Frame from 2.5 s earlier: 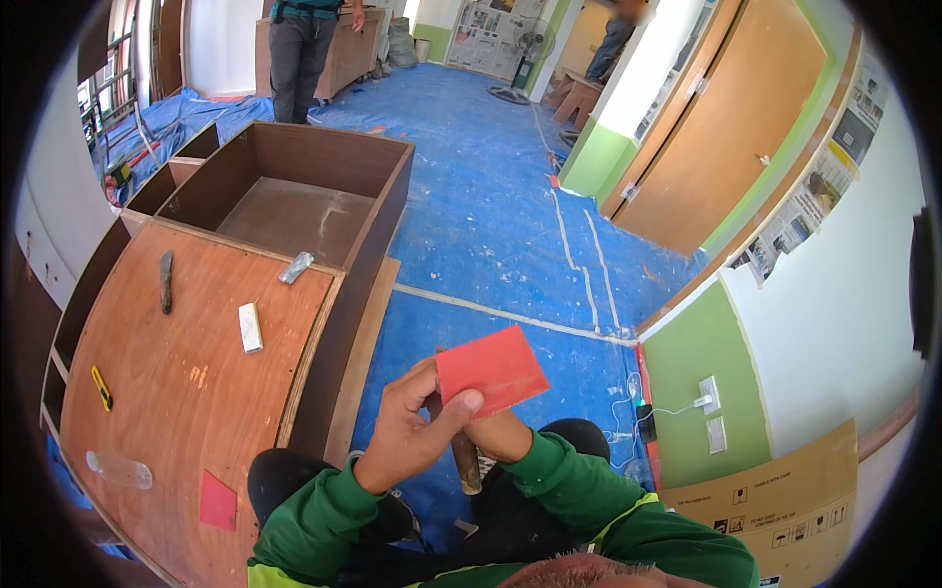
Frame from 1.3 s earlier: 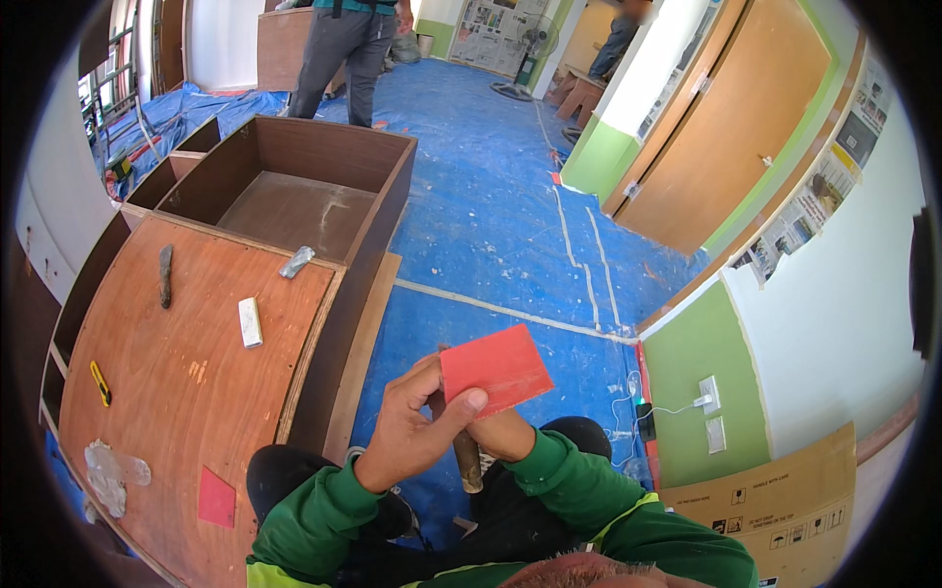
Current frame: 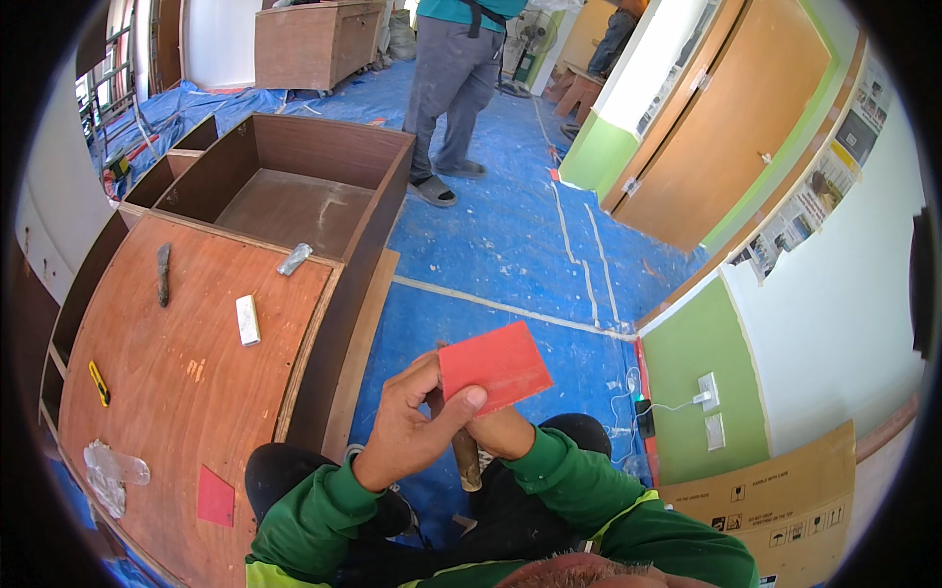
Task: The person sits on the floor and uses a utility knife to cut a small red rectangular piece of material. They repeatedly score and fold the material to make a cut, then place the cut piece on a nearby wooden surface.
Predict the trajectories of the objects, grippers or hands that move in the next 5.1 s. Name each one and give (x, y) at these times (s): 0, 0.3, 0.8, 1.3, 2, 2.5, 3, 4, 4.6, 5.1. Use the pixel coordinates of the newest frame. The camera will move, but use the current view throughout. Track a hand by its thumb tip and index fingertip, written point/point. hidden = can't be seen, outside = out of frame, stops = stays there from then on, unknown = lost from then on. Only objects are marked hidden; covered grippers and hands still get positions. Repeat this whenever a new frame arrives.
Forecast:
red rectangular plastic card: (493, 369) (493, 369) (481, 364) (365, 297) (455, 322) (453, 324) (450, 329) (402, 333) (386, 318) (394, 323)
wooden-handled chisel: (461, 435) (459, 435) (459, 435) (472, 417) (497, 386) (494, 387) (493, 391) (492, 414) (455, 432) (454, 430)
left hand: (480, 392)/(479, 370) (480, 392)/(479, 370) (456, 377)/(462, 365) (345, 295)/(350, 285) (397, 328)/(410, 312) (389, 322)/(403, 313) (380, 320)/(390, 317) (392, 312)/(383, 292) (364, 300)/(356, 287) (376, 305)/(367, 293)
right hand: (438, 386)/(432, 390) (434, 384)/(430, 386) (438, 374)/(433, 388) (460, 347)/(445, 338) (493, 320)/(482, 321) (490, 320)/(478, 320) (486, 327)/(475, 324) (476, 344)/(448, 343) (434, 368)/(403, 360) (433, 369)/(402, 361)

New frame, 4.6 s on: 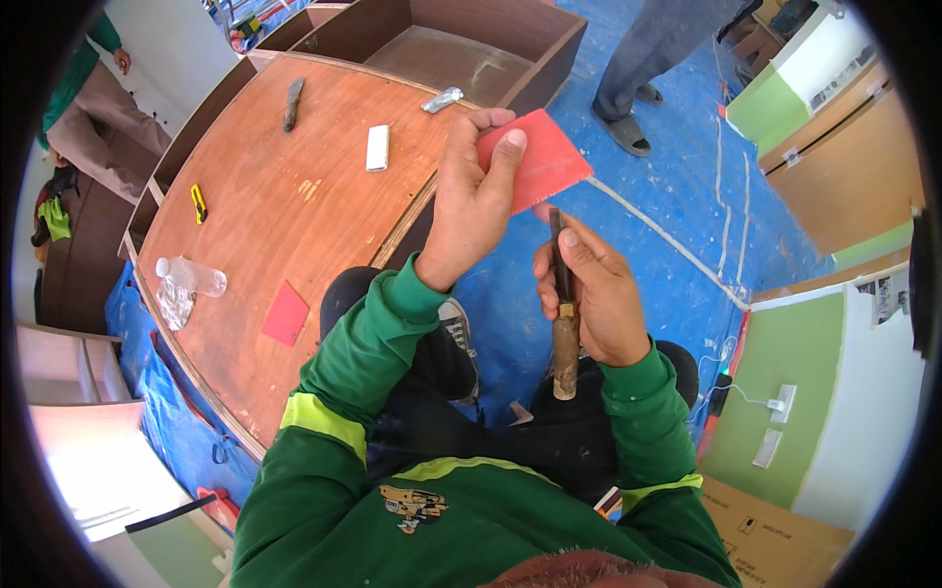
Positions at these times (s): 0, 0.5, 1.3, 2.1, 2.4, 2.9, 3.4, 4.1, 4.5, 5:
left hand: (516, 134)/(510, 122) (528, 141)/(520, 131) (528, 139)/(522, 130) (535, 144)/(528, 134) stops

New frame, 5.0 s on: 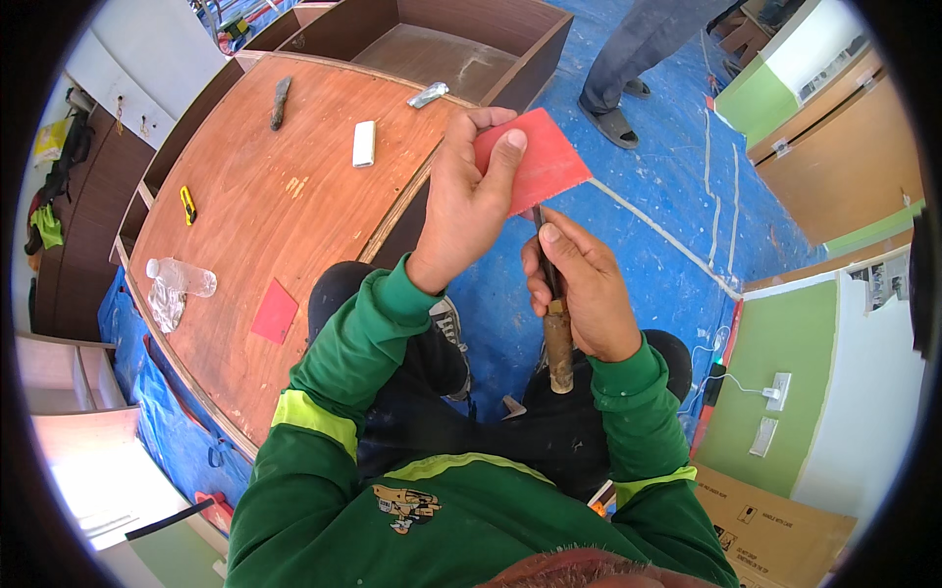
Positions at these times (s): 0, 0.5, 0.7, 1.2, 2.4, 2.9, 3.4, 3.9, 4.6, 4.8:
red rectangular plastic card: (531, 160) (536, 160) (534, 157) (534, 161) (535, 168) (532, 160) (533, 166) (552, 187) (525, 161) (529, 165)
wooden-handled chisel: (555, 301) (556, 314) (561, 306) (563, 303) (567, 317) (570, 304) (571, 304) (561, 294) (568, 305) (568, 304)
left hand: (518, 133)/(508, 121) (525, 132)/(518, 119) (519, 129)/(512, 117) (521, 132)/(516, 123) (521, 137)/(516, 126) (520, 129)/(514, 118) (523, 134)/(517, 124) (538, 145)/(534, 136) (514, 129)/(506, 115) (521, 132)/(516, 122)
right hand: (552, 224)/(522, 207) (530, 244)/(510, 232) (544, 238)/(517, 223) (551, 231)/(518, 221) (553, 241)/(519, 230) (564, 227)/(528, 218) (565, 227)/(532, 216) (552, 220)/(532, 216) (561, 228)/(525, 219) (563, 226)/(527, 217)

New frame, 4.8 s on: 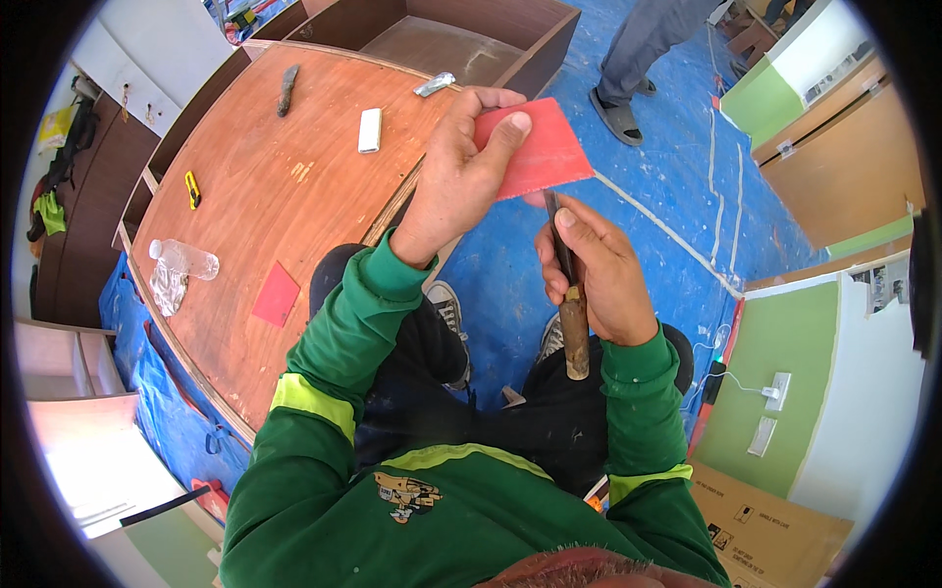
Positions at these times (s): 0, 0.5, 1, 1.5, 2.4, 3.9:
wooden-handled chisel: (570, 287) (566, 287) (566, 292) (567, 288) (561, 288) (544, 294)
right hand: (565, 209)/(530, 200) (558, 210)/(532, 199) (560, 215)/(523, 206) (565, 210)/(528, 200) (561, 208)/(525, 196) (533, 219)/(504, 210)

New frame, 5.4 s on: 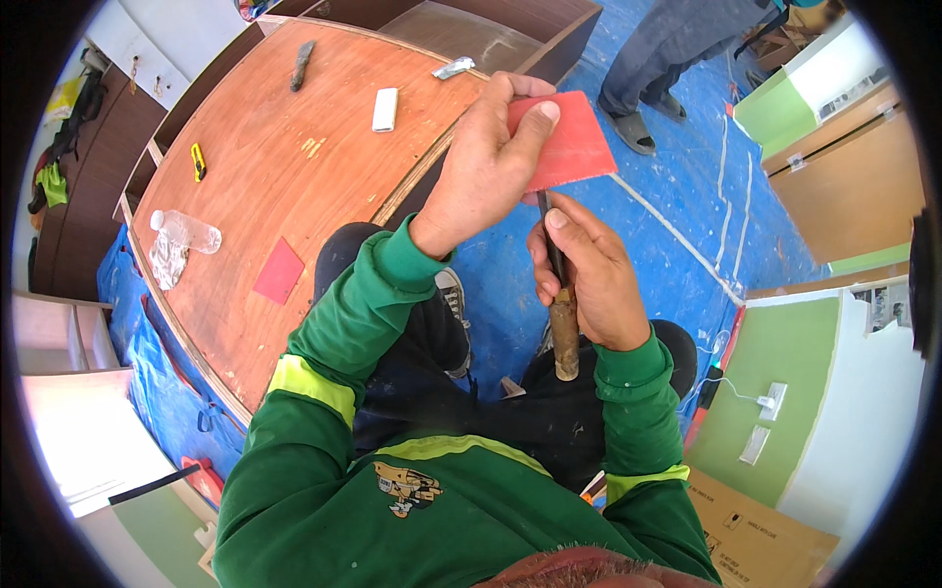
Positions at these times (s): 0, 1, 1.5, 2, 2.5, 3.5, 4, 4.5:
red rectangular plastic card: (559, 141) (559, 140) (560, 141) (561, 125) (553, 129) (537, 124) (553, 127) (569, 149)
wooden-handled chisel: (561, 288) (564, 289) (558, 289) (573, 268) (562, 242) (564, 249) (599, 231) (612, 235)
left hand: (551, 110)/(546, 101) (551, 106)/(544, 102) (554, 112)/(547, 106) (554, 101)/(536, 84) (534, 101)/(528, 90) (515, 97)/(503, 76) (580, 157)/(563, 116) (588, 174)/(580, 141)
right hand: (555, 212)/(525, 202) (560, 212)/(525, 206) (552, 210)/(523, 203) (564, 194)/(557, 189) (567, 164)/(548, 186) (548, 184)/(542, 194) (599, 164)/(592, 169) (617, 168)/(607, 172)

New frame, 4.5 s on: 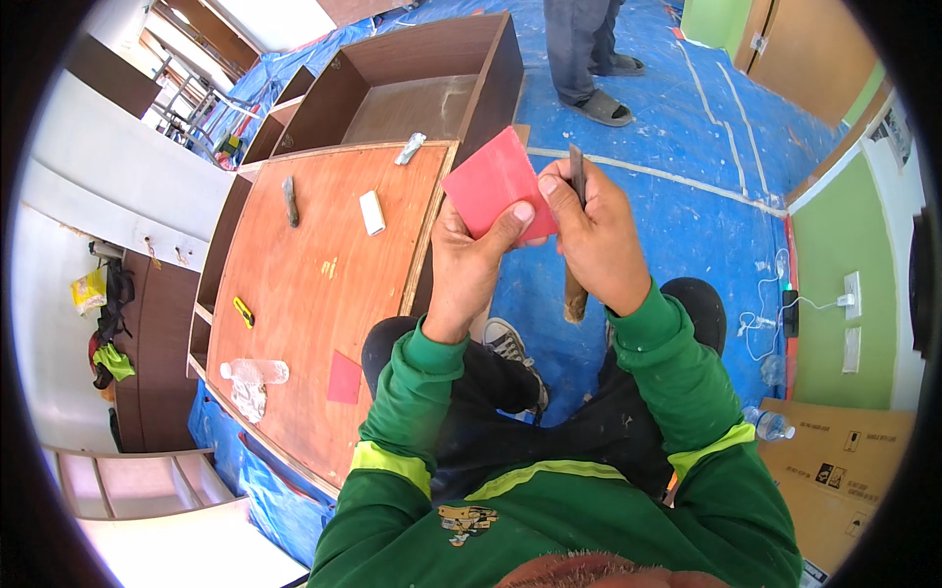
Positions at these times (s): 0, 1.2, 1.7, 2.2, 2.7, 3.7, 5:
red rectangular plastic card: (499, 188) (488, 189) (498, 195) (494, 188) (489, 184) (513, 213) (483, 213)
wooden-handled chisel: (577, 240) (581, 253) (575, 267) (584, 260) (588, 252) (601, 248) (590, 287)
left hand: (522, 202)/(508, 174) (490, 198)/(491, 172) (499, 201)/(506, 176) (498, 201)/(492, 168) (502, 200)/(486, 167) (517, 231)/(508, 203) (473, 184)/(466, 158)
right hand: (547, 179)/(545, 186) (543, 182)/(539, 204) (546, 195)/(538, 218) (563, 177)/(558, 211) (556, 190)/(549, 190) (575, 180)/(570, 175) (550, 228)/(532, 241)

